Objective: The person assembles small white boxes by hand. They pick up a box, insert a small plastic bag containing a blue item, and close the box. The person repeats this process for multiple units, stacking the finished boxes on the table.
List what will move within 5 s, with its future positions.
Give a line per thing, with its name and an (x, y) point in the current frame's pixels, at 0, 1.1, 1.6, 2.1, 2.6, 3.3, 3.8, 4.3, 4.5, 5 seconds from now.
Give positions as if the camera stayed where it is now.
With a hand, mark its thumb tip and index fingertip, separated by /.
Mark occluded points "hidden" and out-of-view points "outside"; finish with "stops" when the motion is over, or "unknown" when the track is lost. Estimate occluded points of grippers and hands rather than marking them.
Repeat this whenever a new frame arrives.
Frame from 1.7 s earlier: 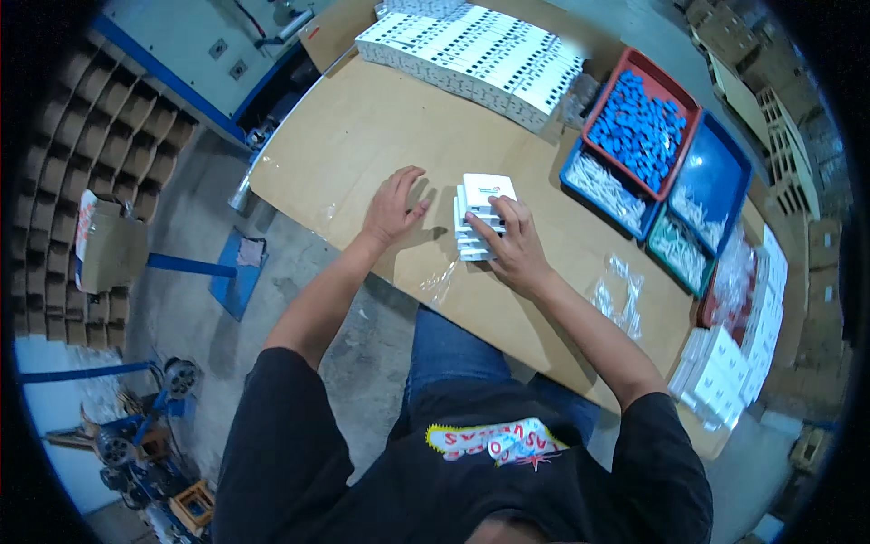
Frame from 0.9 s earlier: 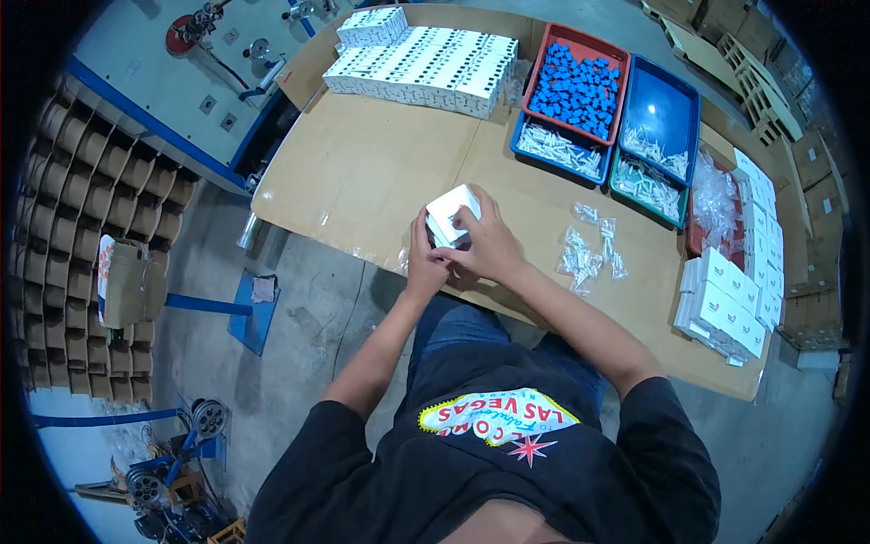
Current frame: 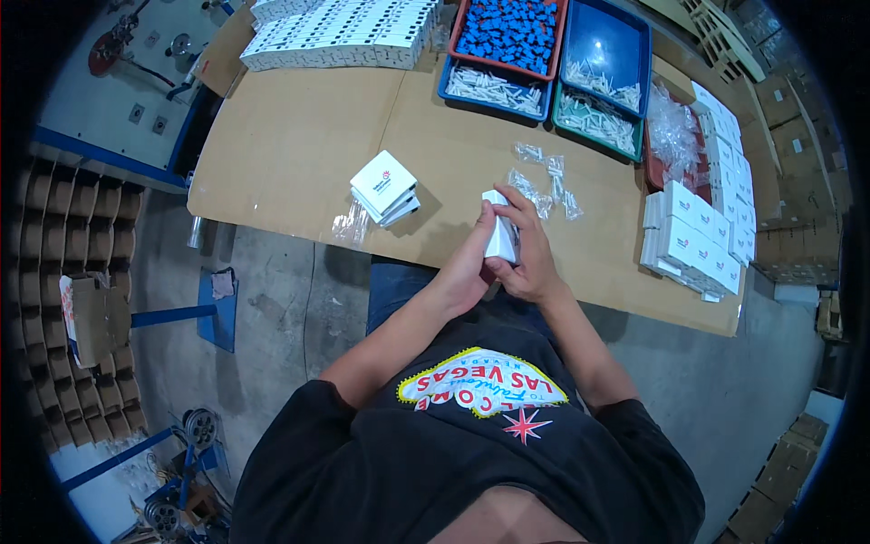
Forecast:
white plastic box base: (496, 228) (473, 232) (483, 242) (472, 239) (475, 242) (476, 292) (470, 303) (472, 291) (471, 291) (455, 249)
white square lid with logo: (503, 226) (562, 220) (575, 233) stops
small blue plastic piece: hidden (487, 211) (498, 223) (489, 222) hidden hidden (477, 281) (529, 230) hidden hidden
small clear bag of white parts: hidden (469, 233) (483, 241) hidden hidden hidden (478, 300) (469, 284) (473, 286) (460, 246)
left hand: (479, 203)/(512, 209) (448, 211)/(486, 203) (486, 252)/(495, 210) (479, 254)/(483, 218) (479, 257)/(483, 219) (481, 237)/(503, 265) (477, 255)/(497, 278) (474, 281)/(501, 277) (466, 292)/(499, 275) (434, 216)/(472, 218)
right hand: (482, 262)/(496, 201) (588, 204)/(570, 201) (507, 227)/(514, 221) (484, 227)/(484, 223) (484, 233)/(486, 219) (481, 283)/(485, 258) (474, 293)/(483, 274) (523, 238)/(526, 225) (519, 172)/(524, 175) (467, 246)/(473, 240)

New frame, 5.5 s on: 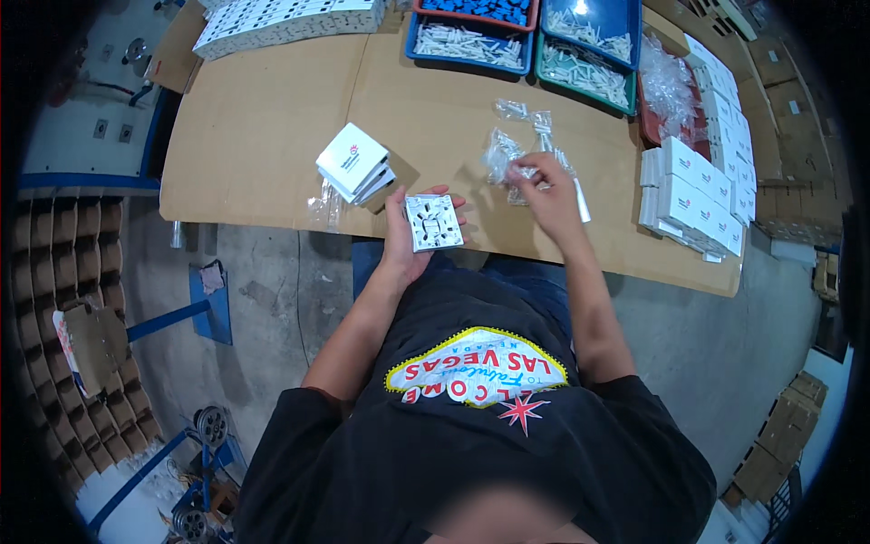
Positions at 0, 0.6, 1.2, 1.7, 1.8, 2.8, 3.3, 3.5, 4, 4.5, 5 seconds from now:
white plastic box base: (434, 222) (455, 229) (459, 235) (460, 232) (458, 232) (457, 234) (475, 207) (495, 218) (502, 212) (515, 221) (506, 223)
white square lid with logo: (582, 203) (557, 224) (517, 210) (510, 213) (480, 223) (450, 243) (468, 230) (499, 239) (525, 233) (541, 240) (525, 241)
small clear bag of white parts: (504, 159) (494, 138) stops
left hand: (400, 183)/(449, 189) (434, 191)/(477, 204) (439, 195)/(484, 211) (438, 192)/(484, 202) (435, 190)/(483, 201) (439, 193)/(476, 197) (472, 220)/(474, 198) (493, 238)/(493, 202) (502, 239)/(499, 200) (509, 242)/(510, 205) (503, 239)/(502, 206)
right hand: (514, 178)/(518, 164) (559, 211)/(562, 194) (553, 179)/(502, 177) (532, 202)/(513, 173) (486, 242)/(492, 192) (466, 267)/(454, 222) (500, 205)/(507, 180) (540, 170)/(515, 190) (558, 168)/(526, 190) (590, 176)/(535, 199) (579, 167)/(530, 200)

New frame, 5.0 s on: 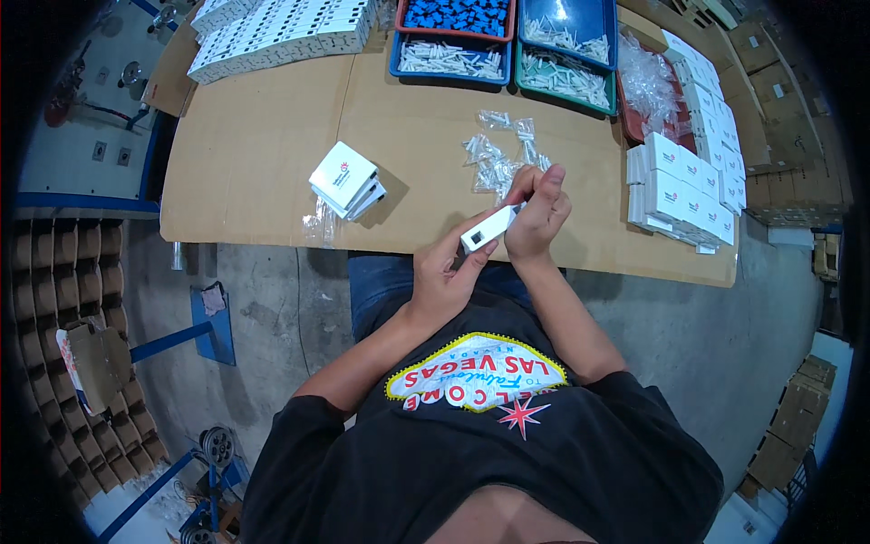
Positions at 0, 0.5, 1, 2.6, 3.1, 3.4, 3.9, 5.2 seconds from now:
white plastic box base: (492, 228) (461, 212) (459, 233) hidden hidden hidden hidden hidden
white square lid with logo: (495, 234) (465, 219) (460, 235) hidden hidden hidden hidden hidden
white plastic box base: (343, 178) (343, 178) (343, 178) (349, 180) (434, 205) (458, 217) (450, 205) (444, 203)
white square lid with logo: (343, 173) (343, 173) (343, 173) (348, 173) (436, 197) (464, 215) (455, 203) (460, 195)
left hand: (490, 244)/(489, 213) (446, 206)/(453, 192) (455, 223)/(460, 211) (366, 197)/(311, 166) (452, 240)/(414, 173) (430, 191)/(473, 200) (441, 190)/(471, 187) (466, 228)/(434, 171)
right hand: (558, 168)/(514, 204) (490, 183)/(489, 197) (480, 258)/(483, 189) (580, 157)/(582, 149) (426, 217)/(436, 162) (462, 239)/(453, 187) (452, 231)/(455, 180) (466, 211)/(455, 176)

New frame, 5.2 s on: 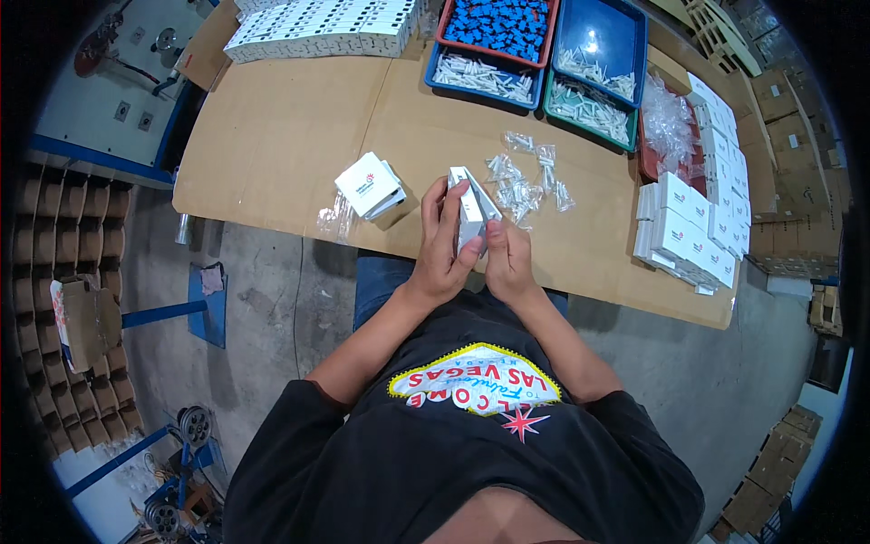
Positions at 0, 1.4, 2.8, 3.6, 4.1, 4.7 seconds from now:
white plastic box base: (465, 214) (466, 222) (460, 226) (463, 234) (462, 232) (454, 226)
white square lid with logo: (483, 208) (557, 212) stops
small blue plastic piece: hidden (478, 195) (478, 208) (482, 217) (483, 215) (506, 186)
left hand: (482, 241)/(459, 182) (469, 217)/(475, 183) (476, 239)/(473, 195) (471, 247)/(474, 205) (468, 243)/(467, 200) (460, 235)/(459, 190)
right hand: (485, 224)/(478, 189) (569, 201)/(566, 202) (472, 219)/(470, 198) (473, 228)/(475, 206) (474, 227)/(477, 204) (509, 187)/(508, 172)

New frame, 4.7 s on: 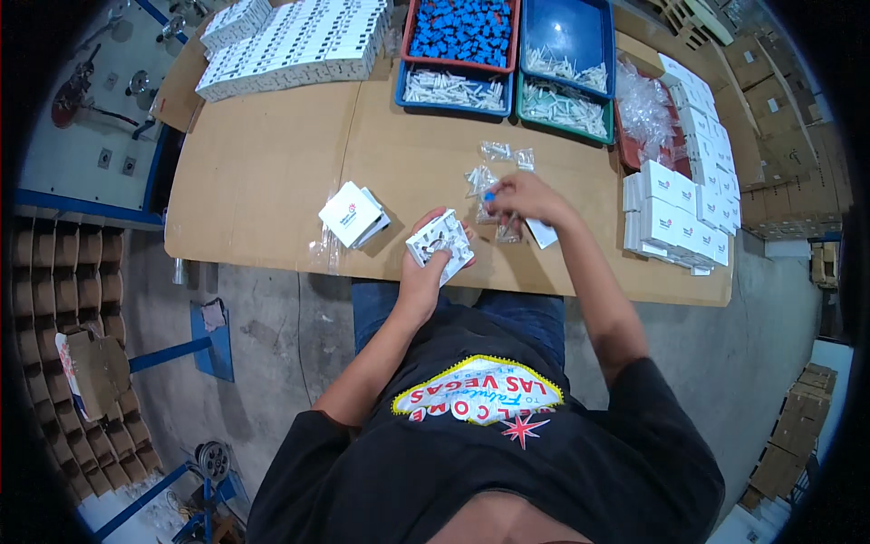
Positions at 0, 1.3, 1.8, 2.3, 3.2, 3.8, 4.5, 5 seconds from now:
white square lid with logo: (542, 233) (546, 221) (553, 222) (526, 228) (519, 224) (526, 201) (445, 264) (445, 264)
small clear bag of white parts: (439, 242) (453, 172) stops
left hand: (448, 254)/(442, 209) (394, 228)/(420, 213) (405, 223)/(436, 211) (389, 225)/(432, 210) (411, 225)/(459, 228) (413, 225)/(461, 232) (421, 225)/(459, 227) (428, 225)/(460, 225)
right hand: (492, 198)/(490, 183) (551, 206)/(568, 190) (559, 219)/(561, 208) (555, 242)/(527, 188) (547, 244)/(526, 181) (566, 205)/(529, 183) (458, 282)/(461, 220) (456, 286)/(452, 227)

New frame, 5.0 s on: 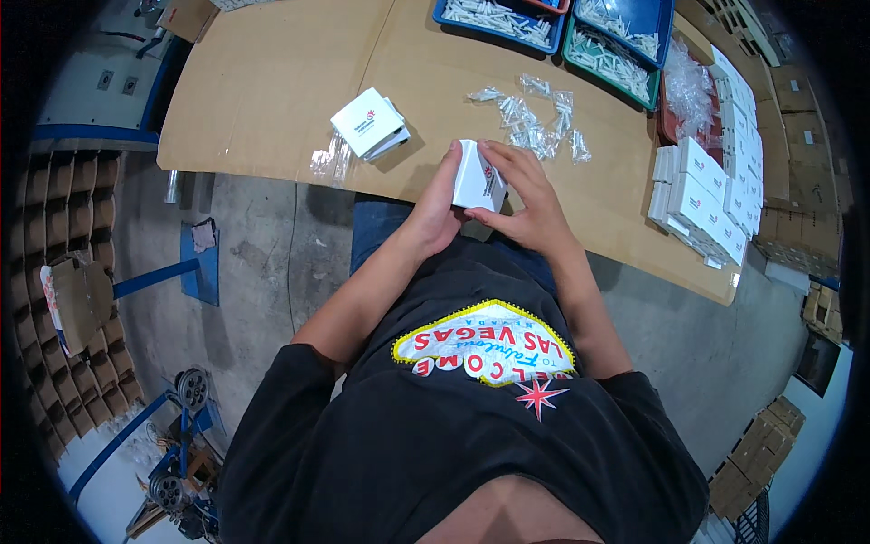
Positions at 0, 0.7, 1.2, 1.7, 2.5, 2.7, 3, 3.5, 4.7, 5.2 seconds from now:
white plastic box base: (470, 177) (471, 177) (485, 186) (492, 177) (504, 147) (578, 113) (567, 108) (678, 160) hidden hidden
white square lid with logo: (481, 178) (485, 178) (495, 190) (493, 183) (507, 149) (590, 116) (572, 113) (680, 159) hidden hidden
left hand: (453, 144)/(487, 152) (457, 149)/(487, 154) (498, 197)/(505, 192) (489, 182)/(495, 177) (454, 150)/(459, 130) (486, 163)/(506, 159) (535, 212)/(552, 225) (496, 207)/(488, 239) (412, 161)/(381, 122) (391, 149)/(352, 94)
right hand: (475, 215)/(482, 149) (483, 214)/(482, 148) (502, 151)/(505, 154) (514, 143)/(513, 147) (528, 157)/(522, 141) (596, 132)/(557, 109) (595, 129)/(579, 116) (677, 184)/(695, 182) (730, 270)/(731, 269) (558, 134)/(563, 116)

